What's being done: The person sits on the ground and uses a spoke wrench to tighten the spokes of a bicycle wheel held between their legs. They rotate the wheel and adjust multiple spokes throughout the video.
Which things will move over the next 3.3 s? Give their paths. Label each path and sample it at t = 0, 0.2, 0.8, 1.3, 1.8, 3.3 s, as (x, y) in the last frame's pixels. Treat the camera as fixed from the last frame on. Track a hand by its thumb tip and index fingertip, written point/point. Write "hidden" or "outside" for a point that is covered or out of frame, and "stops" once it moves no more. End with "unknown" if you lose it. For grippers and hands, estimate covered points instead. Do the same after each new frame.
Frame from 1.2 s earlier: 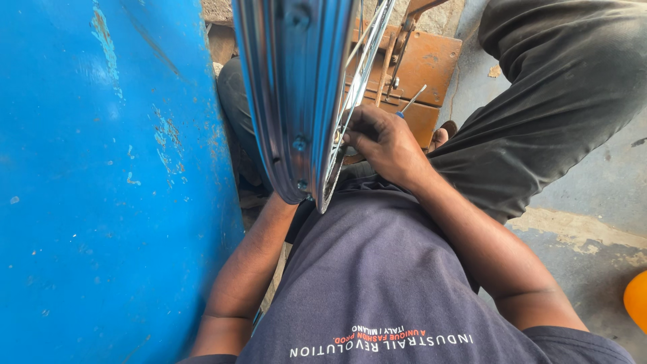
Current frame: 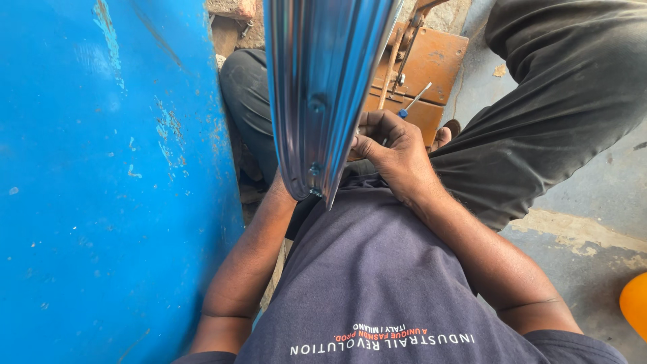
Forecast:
chrome spoked bicycle wheel: (321, 96) (325, 96) (329, 97) (320, 97) (314, 96) (295, 95)
small metal spoke wrench: (355, 139) (356, 135) (361, 123) (366, 112) (353, 128) hidden
left hand: (343, 145)/(340, 128) (343, 144)/(338, 131) (345, 148)/(341, 134) (318, 144)/(327, 127) (346, 134)/(337, 116) (318, 124)/(310, 90)
right hand: (352, 136)/(352, 127) (352, 138)/(352, 128) (351, 144)/(358, 130) (367, 122)/(370, 103) (355, 130)/(356, 121) (585, 145)/(587, 142)

